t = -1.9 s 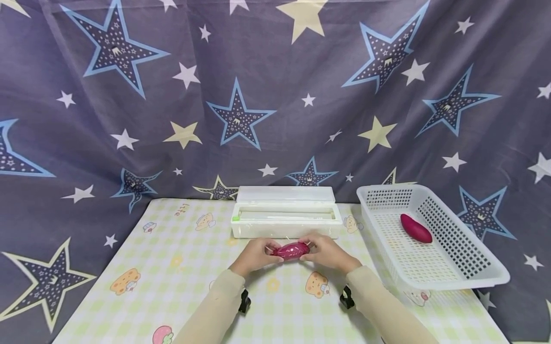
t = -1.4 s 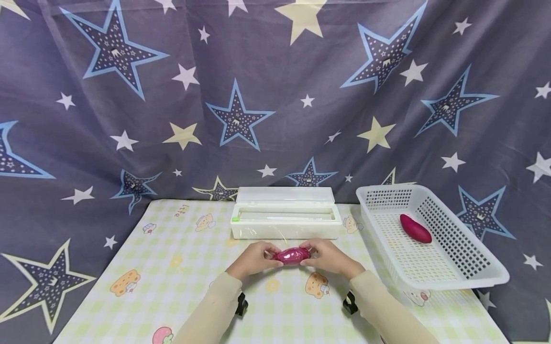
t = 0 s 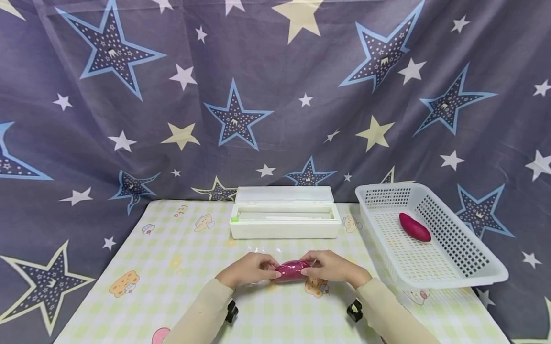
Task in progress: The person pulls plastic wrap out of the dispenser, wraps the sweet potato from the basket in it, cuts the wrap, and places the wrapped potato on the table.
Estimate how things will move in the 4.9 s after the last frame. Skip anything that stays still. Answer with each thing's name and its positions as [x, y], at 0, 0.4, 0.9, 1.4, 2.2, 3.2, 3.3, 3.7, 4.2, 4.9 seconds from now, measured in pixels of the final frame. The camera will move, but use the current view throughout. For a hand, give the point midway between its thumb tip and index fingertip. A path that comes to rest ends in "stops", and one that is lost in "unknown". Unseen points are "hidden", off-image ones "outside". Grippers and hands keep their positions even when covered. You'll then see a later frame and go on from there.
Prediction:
purple sweet potato in plastic wrap: [291, 269] [290, 267] [290, 265] [292, 263] [293, 259] [289, 255] [288, 255] [289, 257] [291, 261] [295, 265]
left hand: [273, 271] [271, 272] [268, 267] [284, 262] [283, 259] [278, 255] [278, 255] [275, 254] [274, 253] [285, 261]
right hand: [294, 266] [294, 261] [294, 257] [294, 256] [300, 246] [289, 258] stops

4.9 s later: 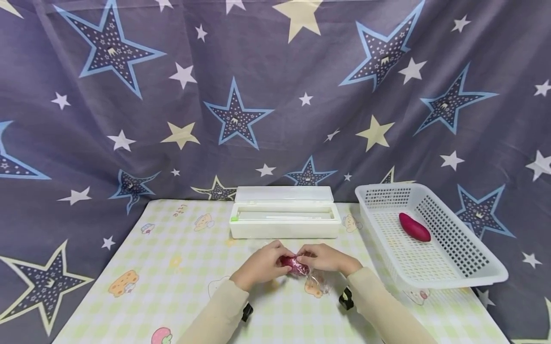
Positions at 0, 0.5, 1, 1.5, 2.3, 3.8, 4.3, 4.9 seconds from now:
left hand: [285, 261] [286, 268] [284, 269] [284, 277] [295, 287] [285, 263] [282, 260] [285, 264]
right hand: [290, 257] [294, 268] [292, 263] [289, 257] [290, 257] [287, 261] [284, 260] [285, 255]

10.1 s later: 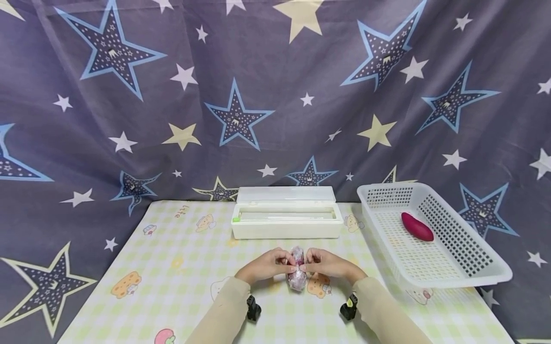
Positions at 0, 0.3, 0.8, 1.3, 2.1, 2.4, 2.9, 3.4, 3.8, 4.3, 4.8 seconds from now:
purple sweet potato in plastic wrap: [297, 269] [297, 269] [296, 270] [294, 262] [290, 257] [289, 257] [286, 256] [276, 250] [262, 246] [242, 242] [219, 241]
left hand: [288, 266] [289, 266] [286, 262] [281, 259] [276, 247] [276, 246] [273, 244] [262, 241] [246, 237] [225, 239] [200, 239]
right hand: [299, 265] [294, 251] [296, 259] [297, 261] [291, 248] [289, 247] [287, 243] [280, 238] [272, 241] [254, 240] [232, 239]

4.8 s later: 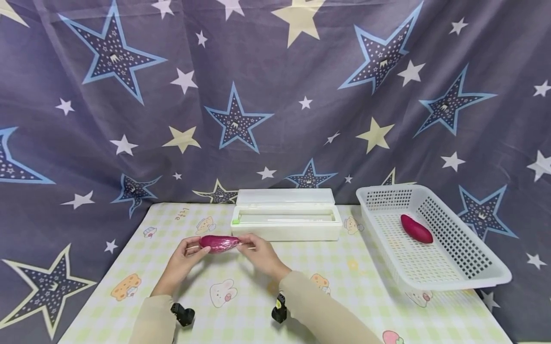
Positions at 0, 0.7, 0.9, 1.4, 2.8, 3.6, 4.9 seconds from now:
purple sweet potato in plastic wrap: [219, 243] [208, 240] [209, 240] [209, 240] [209, 241] [208, 244] [201, 242]
left hand: [199, 240] [190, 237] [190, 237] [190, 237] [194, 236] [192, 234] [235, 218]
right hand: [232, 241] [218, 245] [218, 245] [218, 246] [236, 243] [270, 229] [317, 215]

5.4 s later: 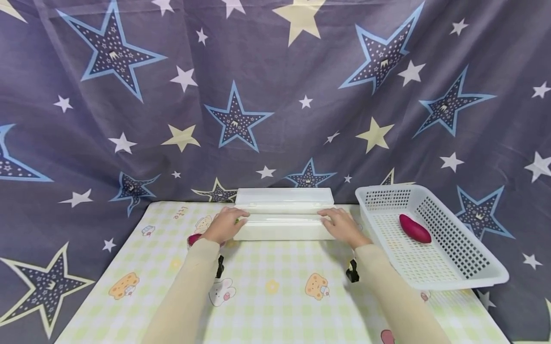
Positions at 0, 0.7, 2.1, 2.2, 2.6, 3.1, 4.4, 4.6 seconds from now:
clear plastic wrap sheet: [284, 216] [284, 216] [286, 211] [286, 210] [286, 207] [287, 202] [288, 192] [288, 191]
left hand: [242, 218] [241, 217] [239, 206] [239, 205] [238, 200] [236, 192] [230, 179] [228, 176]
right hand: [313, 215] [314, 216] [321, 205] [322, 204] [323, 198] [328, 190] [339, 177] [341, 174]

